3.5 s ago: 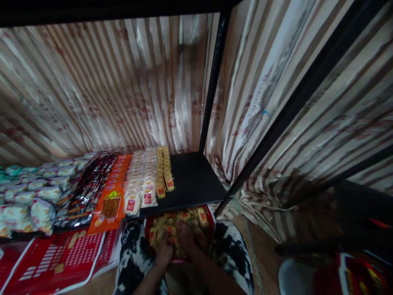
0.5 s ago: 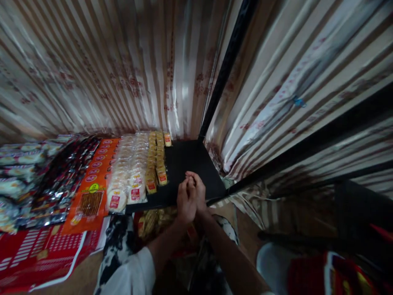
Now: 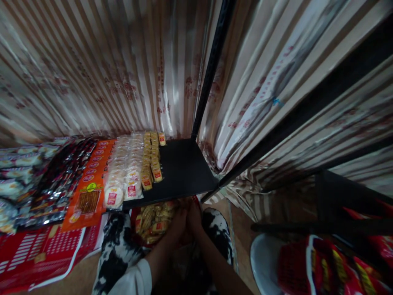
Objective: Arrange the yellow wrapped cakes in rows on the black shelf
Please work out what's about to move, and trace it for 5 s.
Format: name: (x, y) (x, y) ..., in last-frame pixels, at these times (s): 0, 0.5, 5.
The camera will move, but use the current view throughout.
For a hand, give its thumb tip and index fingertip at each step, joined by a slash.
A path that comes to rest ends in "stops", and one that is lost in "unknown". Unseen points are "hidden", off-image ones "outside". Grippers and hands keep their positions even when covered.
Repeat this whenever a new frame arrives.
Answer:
right hand: (189, 208)/(188, 200) (186, 204)/(189, 197) (181, 226)/(178, 222)

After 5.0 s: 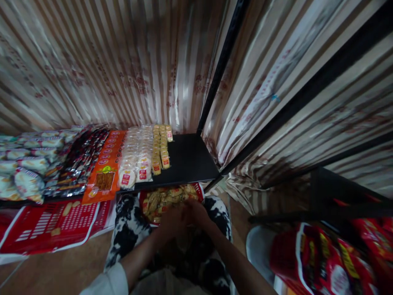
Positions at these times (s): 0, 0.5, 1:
right hand: (186, 208)/(183, 205) (187, 207)/(185, 202) (182, 200)/(181, 188)

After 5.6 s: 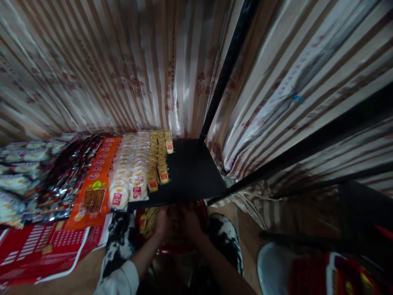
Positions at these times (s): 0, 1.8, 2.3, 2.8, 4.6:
right hand: (184, 215)/(178, 203) (175, 154)/(173, 151) (174, 154)/(172, 151) (177, 160)/(178, 155) (172, 208)/(164, 204)

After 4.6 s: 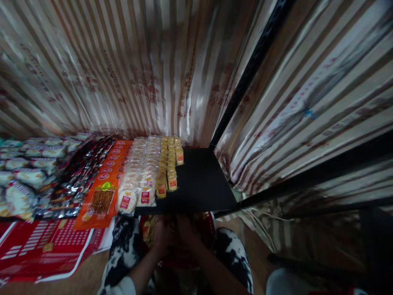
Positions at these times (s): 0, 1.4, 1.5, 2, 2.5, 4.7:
yellow wrapped cake: hidden (192, 182) (192, 178) (183, 161) (180, 160) (179, 161)
left hand: (163, 223)/(167, 214) (189, 191)/(187, 182) (190, 189)/(186, 179) (188, 172)/(184, 167) (185, 170)/(182, 165) unknown
right hand: (177, 217)/(169, 213) (193, 187)/(192, 179) (192, 183)/(191, 175) (185, 166)/(184, 160) unknown

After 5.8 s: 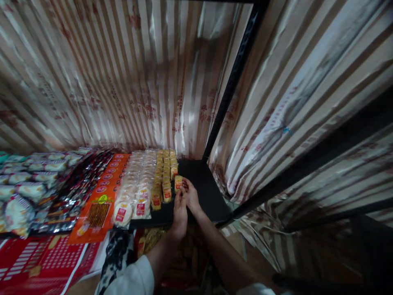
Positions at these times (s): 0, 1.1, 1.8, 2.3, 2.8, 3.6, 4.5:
yellow wrapped cake: hidden hidden hidden hidden hidden (183, 206) (175, 183)
left hand: (183, 195)/(181, 188) (181, 189)/(179, 183) (159, 247)/(164, 240) (147, 253)/(151, 248) (153, 255)/(156, 246) (179, 219)/(176, 210) (180, 194)/(177, 187)
right hand: (181, 187)/(181, 179) (179, 183)/(180, 176) (169, 235)/(165, 231) unknown

